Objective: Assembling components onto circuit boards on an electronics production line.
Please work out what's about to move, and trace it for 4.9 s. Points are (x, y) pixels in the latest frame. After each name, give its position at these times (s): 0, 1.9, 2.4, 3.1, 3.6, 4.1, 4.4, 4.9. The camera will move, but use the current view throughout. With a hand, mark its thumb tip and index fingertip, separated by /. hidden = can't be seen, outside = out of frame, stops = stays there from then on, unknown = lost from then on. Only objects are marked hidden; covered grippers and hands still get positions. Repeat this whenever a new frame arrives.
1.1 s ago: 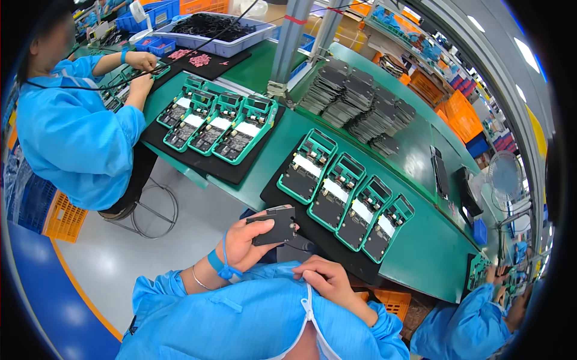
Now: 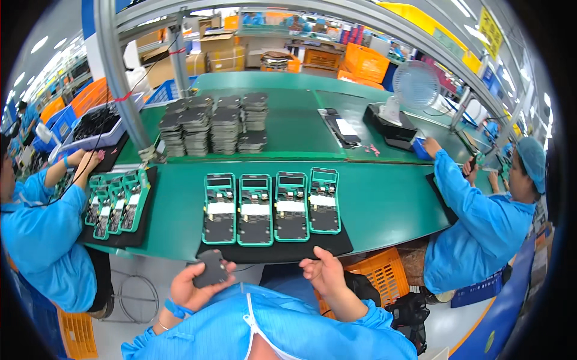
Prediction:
black tray of four green housings: (117, 207) (117, 207) (115, 210) (128, 213) (133, 213) (124, 213) stops
handful of dark gray plates: (211, 268) (154, 285) (91, 255) (93, 246) (89, 222) (96, 221) (94, 218) (85, 227)
left hand: (202, 267)/(217, 254) (149, 289)/(161, 273) (84, 252)/(99, 248) (87, 245)/(103, 243) (86, 225)/(95, 218) (93, 222)/(99, 218) (91, 219)/(97, 216) (83, 228)/(91, 225)
right hand: (321, 248)/(308, 257) (160, 209)/(160, 213) (173, 224)/(174, 230) (176, 240)/(188, 232) (174, 242)/(186, 230) (175, 239)/(185, 231) (174, 239)/(184, 231) (169, 237)/(178, 226)

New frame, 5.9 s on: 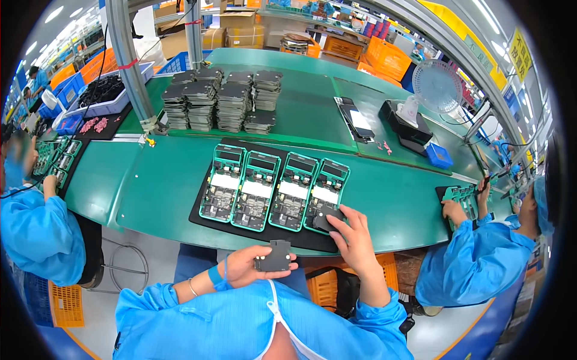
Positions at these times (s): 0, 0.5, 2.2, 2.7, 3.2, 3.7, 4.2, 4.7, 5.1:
handful of dark gray plates: (273, 256) (264, 255) (256, 258) (253, 258) (236, 249) (228, 253) (218, 248) (223, 203) (228, 198)
dark gray plate: hidden hidden (289, 213) (288, 210) (292, 210) (297, 209) stops
dark gray plate: hidden hidden hidden hidden (261, 219) (258, 211) (268, 206) stops
left hand: (270, 249)/(289, 249) (259, 256)/(280, 247) (251, 245)/(272, 248) (247, 257)/(268, 248) (229, 238)/(252, 239) (223, 246)/(243, 242) (213, 248)/(233, 238) (191, 235)/(206, 224) (179, 218)/(184, 206)
right hand: (331, 236)/(329, 219) (326, 234)/(319, 221) (298, 230)/(288, 216) (295, 231)/(286, 217) (265, 241)/(255, 220) (257, 235)/(250, 217) (229, 263)/(212, 242) (229, 219)/(221, 204) (222, 243)/(215, 229)

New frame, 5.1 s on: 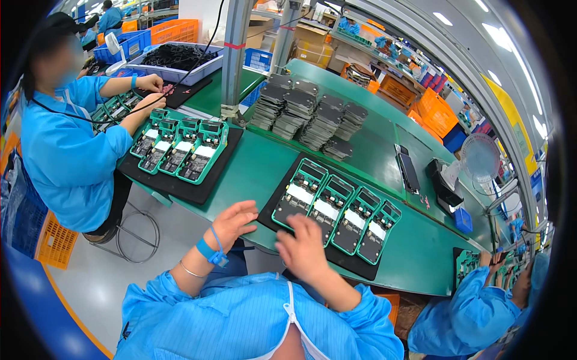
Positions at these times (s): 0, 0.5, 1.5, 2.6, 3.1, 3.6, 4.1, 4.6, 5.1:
black tray of four green housings: (180, 153) (180, 153) (180, 153) (180, 153) (180, 153) (180, 153) (180, 153) (180, 153) (184, 118)
left hand: (246, 212)/(251, 201) (249, 193)/(264, 193) (249, 198)/(266, 195) (214, 181)/(218, 174) (215, 184)/(221, 176) (210, 187)/(214, 179) (187, 159)/(178, 149) (178, 152)/(170, 145) (173, 151)/(169, 148)
right hand: (279, 247)/(279, 233) (298, 265)/(289, 252) (346, 251)/(323, 247) (348, 259)/(346, 258) (293, 234)/(308, 228) (263, 208)/(270, 198) (265, 206)/(269, 200) (271, 203)/(273, 200) (272, 203)/(273, 201)

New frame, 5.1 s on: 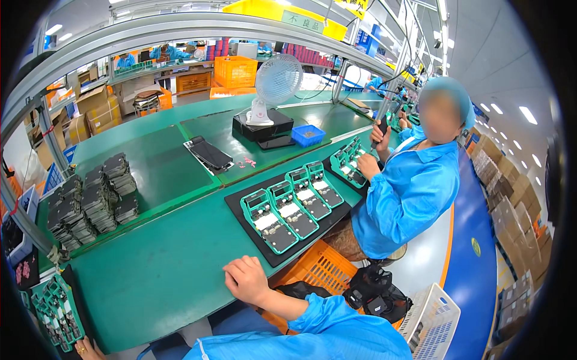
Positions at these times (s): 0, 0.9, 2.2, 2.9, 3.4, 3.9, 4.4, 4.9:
black tray of four green housings: (61, 312) (122, 304) (136, 289) (136, 295) (136, 298) (140, 295) stops
left hand: (93, 340)/(88, 341) (182, 330)/(178, 321) (208, 317)/(206, 308) (212, 326)/(216, 317) (115, 336)/(91, 330) (130, 335)/(98, 327) (151, 336)/(100, 319) (150, 337)/(103, 323)

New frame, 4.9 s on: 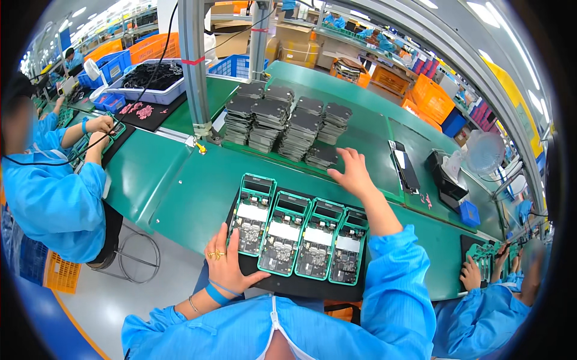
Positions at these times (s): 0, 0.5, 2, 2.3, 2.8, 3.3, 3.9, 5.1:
handful of dark gray plates: (322, 154) (315, 156) (286, 282) (280, 282) (267, 307) (266, 311) (279, 306) (268, 301)
dark gray plate: hidden hidden hidden hidden (370, 275) (350, 270) stops
left hand: (267, 274)/(235, 232) (263, 274)/(234, 237) (295, 286)/(310, 284) (286, 293)/(302, 282) (283, 319)/(297, 302) (280, 322)/(294, 304) (291, 318)/(305, 300) (273, 310)/(288, 294)
right hand: (331, 173)/(339, 150) (319, 167)/(320, 145) (315, 317)/(320, 297) (322, 315)/(327, 297) (365, 288)/(369, 275) (350, 284)/(348, 271) (320, 325)/(319, 306) (306, 314)/(300, 293)

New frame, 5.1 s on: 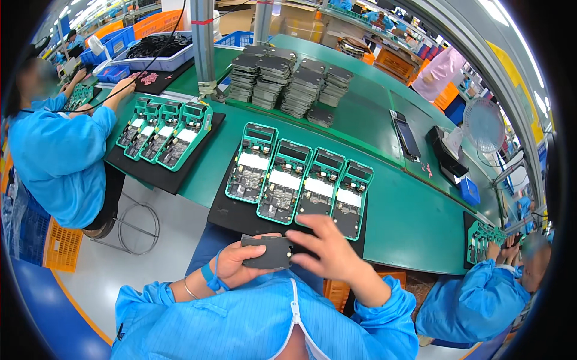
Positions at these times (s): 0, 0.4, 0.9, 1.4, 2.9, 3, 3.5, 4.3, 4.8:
handful of dark gray plates: (266, 252) (250, 242) (246, 245) (240, 244) (238, 245) (238, 244) (238, 241) (228, 236) (221, 240)
dark gray plate: hidden (280, 216) (274, 205) (274, 205) (270, 201) (270, 201) stops
dark gray plate: hidden hidden hidden hidden hidden hidden hidden (239, 253) (249, 224)
left hand: (264, 249)/(282, 238) (247, 238)/(265, 226) (243, 247)/(260, 230) (236, 241)/(253, 226) (233, 242)/(252, 232) (233, 242)/(252, 232) (233, 240)/(252, 230) (231, 240)/(249, 226) (220, 235)/(234, 220)
right hand: (297, 259)/(292, 233) (292, 237)/(285, 217) (288, 225)/(279, 210) (281, 227)/(277, 204) (278, 235)/(276, 210) (278, 236)/(276, 211) (286, 227)/(274, 210) (262, 266)/(244, 238) (265, 242)/(247, 225)

